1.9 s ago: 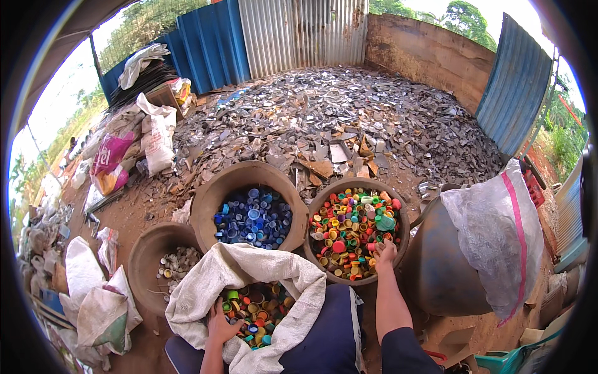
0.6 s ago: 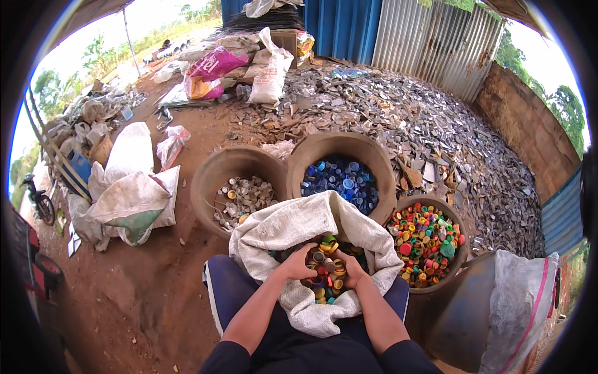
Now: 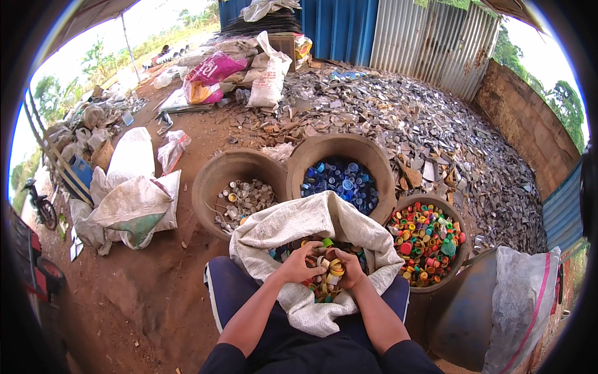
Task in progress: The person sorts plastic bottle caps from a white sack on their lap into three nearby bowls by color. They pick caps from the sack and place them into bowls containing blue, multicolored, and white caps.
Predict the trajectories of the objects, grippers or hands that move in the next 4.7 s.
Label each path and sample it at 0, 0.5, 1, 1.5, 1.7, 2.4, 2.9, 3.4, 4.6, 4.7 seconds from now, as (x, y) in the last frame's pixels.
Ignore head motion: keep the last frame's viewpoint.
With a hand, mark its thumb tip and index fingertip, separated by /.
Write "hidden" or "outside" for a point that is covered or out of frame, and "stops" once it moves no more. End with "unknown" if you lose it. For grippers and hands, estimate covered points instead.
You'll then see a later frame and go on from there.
handful of mostly yellow caps: (332, 268) (331, 267) (338, 258) (343, 255) (391, 243) (436, 250) hidden hidden hidden hidden
small bunch of white caps: hidden (306, 259) (304, 257) (317, 257) (300, 259) (311, 278) (317, 275) (310, 243) (307, 218) hidden
left hand: (325, 270)/(322, 245) (319, 265)/(316, 254) (319, 259)/(314, 260) (315, 256)/(312, 257) (299, 257)/(302, 249) (315, 278)/(318, 273) (320, 280)/(323, 267) (316, 256)/(318, 239) (311, 269)/(313, 265) (312, 274)/(315, 269)
right hand: (338, 249)/(319, 252) (331, 251)/(319, 252) (345, 241)/(333, 240) (354, 239)/(342, 238) (406, 230)/(396, 227) (451, 249)/(442, 244) (445, 246)/(441, 243) (362, 257)/(359, 252) (311, 223)/(309, 211) (309, 223)/(305, 212)

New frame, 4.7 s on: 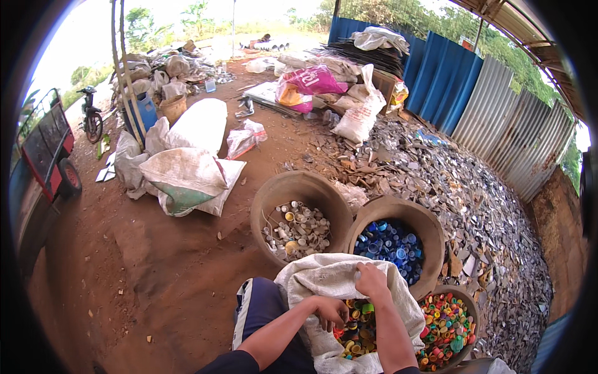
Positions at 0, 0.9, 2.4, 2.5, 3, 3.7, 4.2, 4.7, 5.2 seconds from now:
few white bottle caps: hidden hidden (315, 357) (315, 357) (325, 349) (339, 337) (356, 322) (352, 317) (349, 315)
left hand: (342, 329)/(344, 323) (334, 319)/(341, 304) (298, 368)/(305, 358) (300, 370)/(306, 362) (313, 347)/(309, 347) (340, 340)/(340, 330) (359, 327)/(363, 320) (354, 316)/(358, 317) (350, 309)/(353, 312)
right hand: (360, 280)/(359, 269) (366, 335)/(367, 329) (363, 353)/(369, 353) (362, 353)/(368, 351) (321, 328)/(327, 319) (373, 330)/(374, 325) (361, 326)/(361, 324) (359, 326)/(365, 323) (351, 331)/(352, 324)

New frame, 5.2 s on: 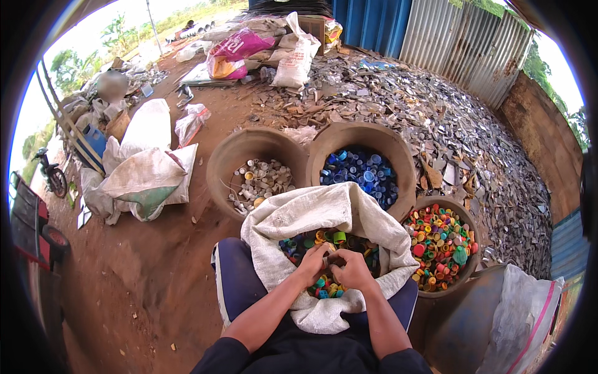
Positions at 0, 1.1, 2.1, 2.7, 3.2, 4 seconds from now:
orange-red bottle cap: hidden hidden (333, 251) (333, 264) (340, 261) (422, 228)
left hand: (326, 244)/(332, 247) (327, 244)/(331, 244) (326, 241)/(333, 255) (331, 249)/(332, 271) (333, 253)/(338, 273) (325, 246)/(335, 254)
right hand: (332, 266)/(331, 258) (330, 264)/(328, 253) (335, 255)/(339, 250) (331, 272)/(336, 261) (338, 264)/(341, 262) (423, 234)/(418, 230)

